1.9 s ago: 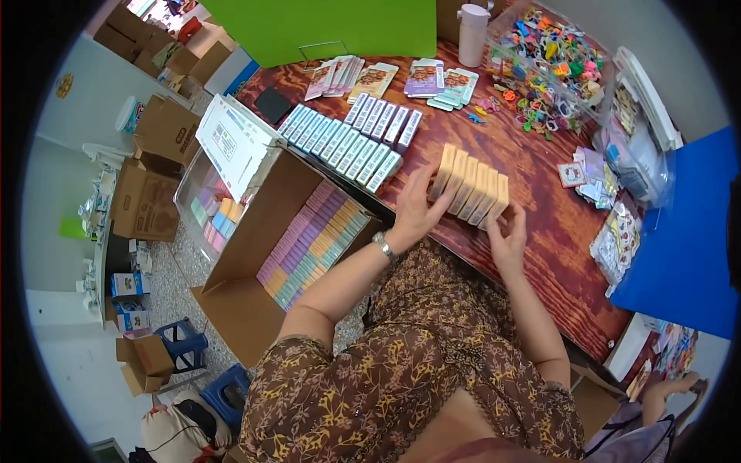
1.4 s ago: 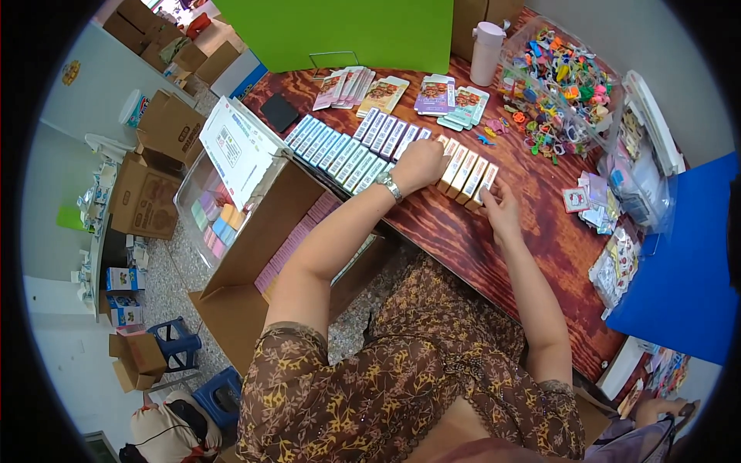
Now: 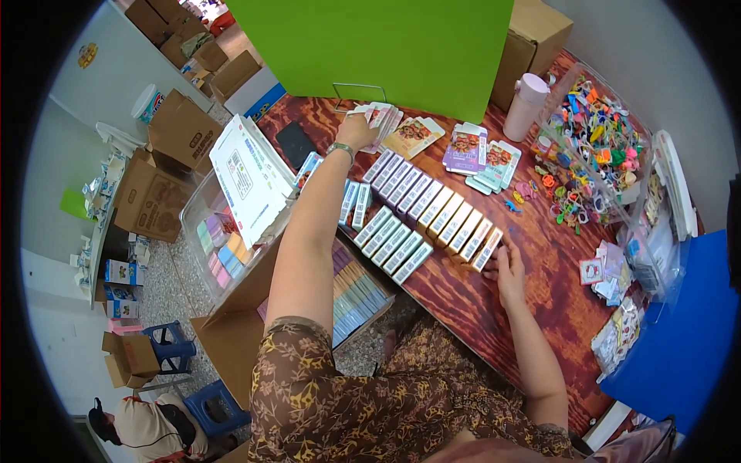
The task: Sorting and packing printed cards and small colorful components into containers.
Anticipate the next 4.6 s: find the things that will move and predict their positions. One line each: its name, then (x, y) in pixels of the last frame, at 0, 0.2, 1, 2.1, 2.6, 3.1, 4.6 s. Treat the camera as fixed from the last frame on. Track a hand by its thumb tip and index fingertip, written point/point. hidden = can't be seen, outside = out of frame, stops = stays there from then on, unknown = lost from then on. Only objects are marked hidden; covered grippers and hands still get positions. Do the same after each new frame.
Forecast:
stack of flat pink cartons: (376, 123) (372, 123) (367, 123) (511, 303) (520, 317) (514, 304) (539, 381)
left hand: (374, 130)/(360, 127) (389, 134)/(365, 116) (391, 140)/(374, 109) (509, 284)/(527, 260) (509, 327)/(500, 267) (506, 301)/(488, 257) (506, 346)/(528, 326)
right hand: (501, 248)/(503, 235) (496, 257)/(498, 245) (494, 262)/(493, 253) (544, 284)/(540, 255) (532, 296)/(535, 276) (516, 288)/(529, 269) (531, 345)/(531, 330)

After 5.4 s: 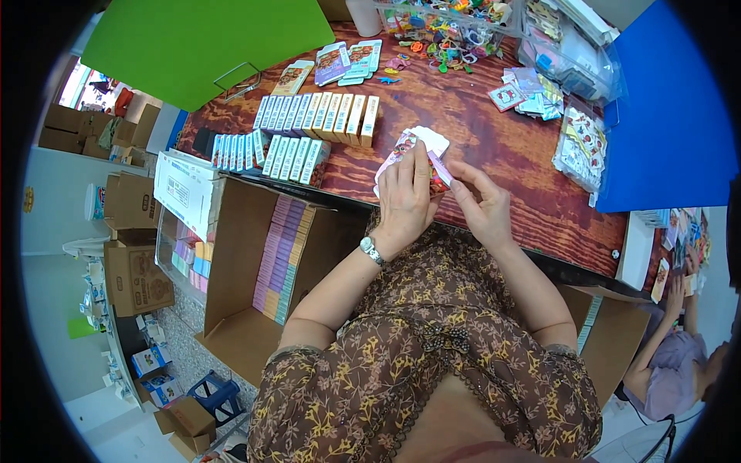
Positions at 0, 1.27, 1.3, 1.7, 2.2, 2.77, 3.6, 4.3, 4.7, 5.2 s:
pink printed carton: (431, 175) (545, 188) stops
pink printed carton: hidden hidden hidden (424, 149) (435, 165) (430, 166) (438, 170) (438, 166) stops
left hand: (432, 193)/(417, 140) (431, 177)/(396, 132) (430, 176)/(397, 131) (427, 171)/(399, 134) (438, 188)/(431, 148) (434, 193)/(423, 139) (441, 191)/(426, 139) (442, 186)/(422, 139) (440, 179)/(423, 142) (440, 177)/(432, 147)
right hand: (454, 183)/(450, 167) (482, 161)/(482, 136) (479, 162)/(479, 137) (446, 175)/(449, 152) (446, 180)/(445, 163) (448, 169)/(447, 157) (454, 182)/(459, 149) (446, 187)/(455, 148) (461, 184)/(457, 160) (457, 185)/(454, 162)

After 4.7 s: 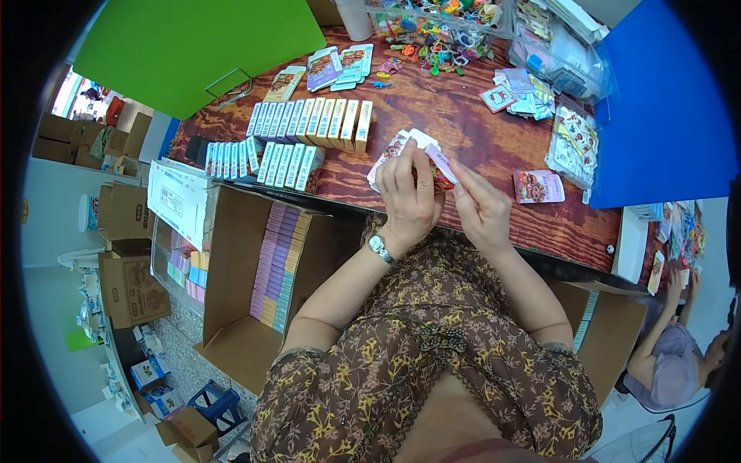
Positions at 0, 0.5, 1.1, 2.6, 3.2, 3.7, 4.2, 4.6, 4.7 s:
pink printed carton: (438, 169) (436, 171) (499, 174) (505, 182) stops
pink printed carton: hidden hidden hidden (435, 175) (437, 181) (494, 151) (549, 147) stops
pink printed carton: hidden hidden hidden hidden hidden hidden (417, 152) (429, 176) (430, 176)
left hand: (435, 182)/(418, 146) (435, 180)/(427, 150) (423, 174)/(389, 132) (434, 192)/(430, 149) (435, 200)/(422, 148) (428, 178)/(394, 132) (426, 175)/(395, 137) (436, 196)/(427, 158) (435, 198)/(428, 160)
right hand: (457, 186)/(452, 163) (453, 187)/(449, 164) (493, 154)/(501, 129) (452, 175)/(448, 166) (456, 188)/(455, 167) (521, 147)/(527, 131) (465, 169)/(466, 145) (446, 186)/(445, 166) (452, 181)/(450, 162)

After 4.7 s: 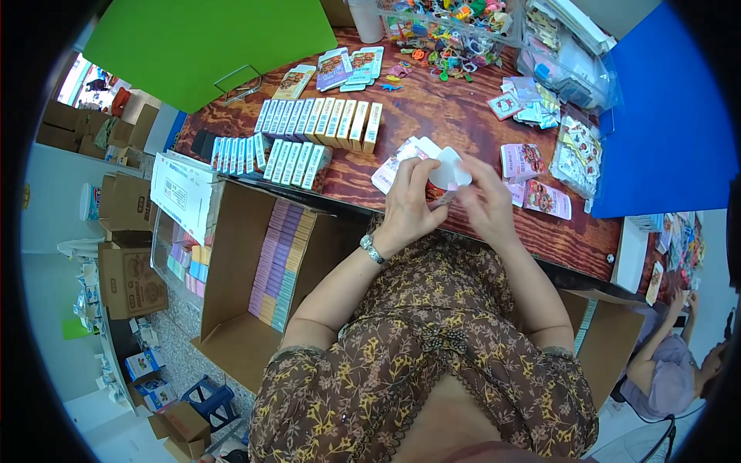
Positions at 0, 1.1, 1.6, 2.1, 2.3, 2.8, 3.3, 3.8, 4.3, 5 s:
pink printed carton: (441, 178) (437, 182) (443, 181) (516, 147) (525, 153) stops
pink printed carton: hidden hidden hidden hidden (425, 154) (432, 172) (430, 172) (435, 171) (437, 173) (443, 179)
left hand: (441, 201)/(436, 163) (437, 204)/(429, 151) (452, 199)/(431, 147) (425, 182)/(397, 138) (429, 179)/(400, 137) (438, 192)/(430, 157) (437, 196)/(421, 148) (439, 196)/(420, 146) (440, 196)/(423, 145) (444, 196)/(432, 148)
right hand: (458, 185)/(458, 166) (460, 189)/(458, 172) (467, 178)/(466, 162) (508, 156)/(514, 137) (469, 170)/(471, 151) (449, 184)/(447, 168) (453, 177)/(450, 167) (456, 185)/(453, 160) stops

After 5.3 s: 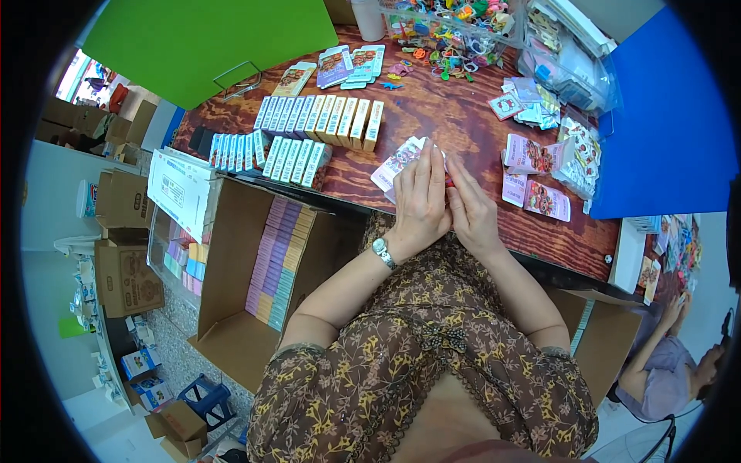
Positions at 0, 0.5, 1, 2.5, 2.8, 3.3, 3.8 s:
pink printed carton: (446, 175) (481, 176) (488, 168) stops
pink printed carton: hidden (419, 161) (423, 166) (432, 174) (434, 173) (435, 176) (447, 180)
left hand: (443, 193)/(434, 148) (429, 181)/(402, 137) (426, 188)/(404, 143) (441, 189)/(429, 150) (443, 191)/(424, 144) (440, 195)/(420, 145) (446, 198)/(433, 141)
right hand: (452, 188)/(451, 160) (495, 154)/(498, 133) (446, 159)/(447, 140) (451, 171)/(445, 160) (450, 170)/(444, 161) (454, 180)/(448, 158) (455, 177)/(455, 152)

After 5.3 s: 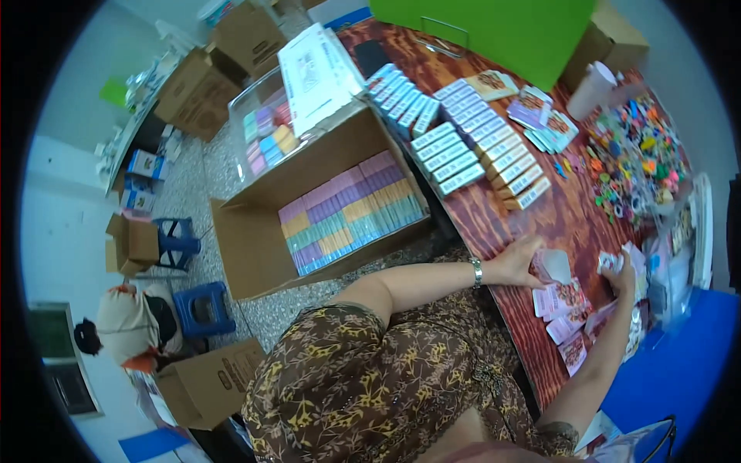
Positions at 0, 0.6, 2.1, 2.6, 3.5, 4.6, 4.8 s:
pink printed carton: (550, 267) (544, 271) (539, 245) (537, 251) (537, 258) stops
bunch of colorful plastic trinkets: hidden hidden (610, 194) (588, 192) (565, 200) stops
left hand: (539, 289)/(538, 249) (534, 292)/(537, 255) (529, 261)/(540, 221) (527, 270)/(536, 224) (524, 275)/(538, 233) stops
right hand: (599, 267)/(619, 243) (600, 264)/(618, 256) (573, 242)/(576, 226) (582, 201)/(596, 190) (603, 178)/(607, 171) (601, 215)/(598, 208) (592, 229)/(600, 226)

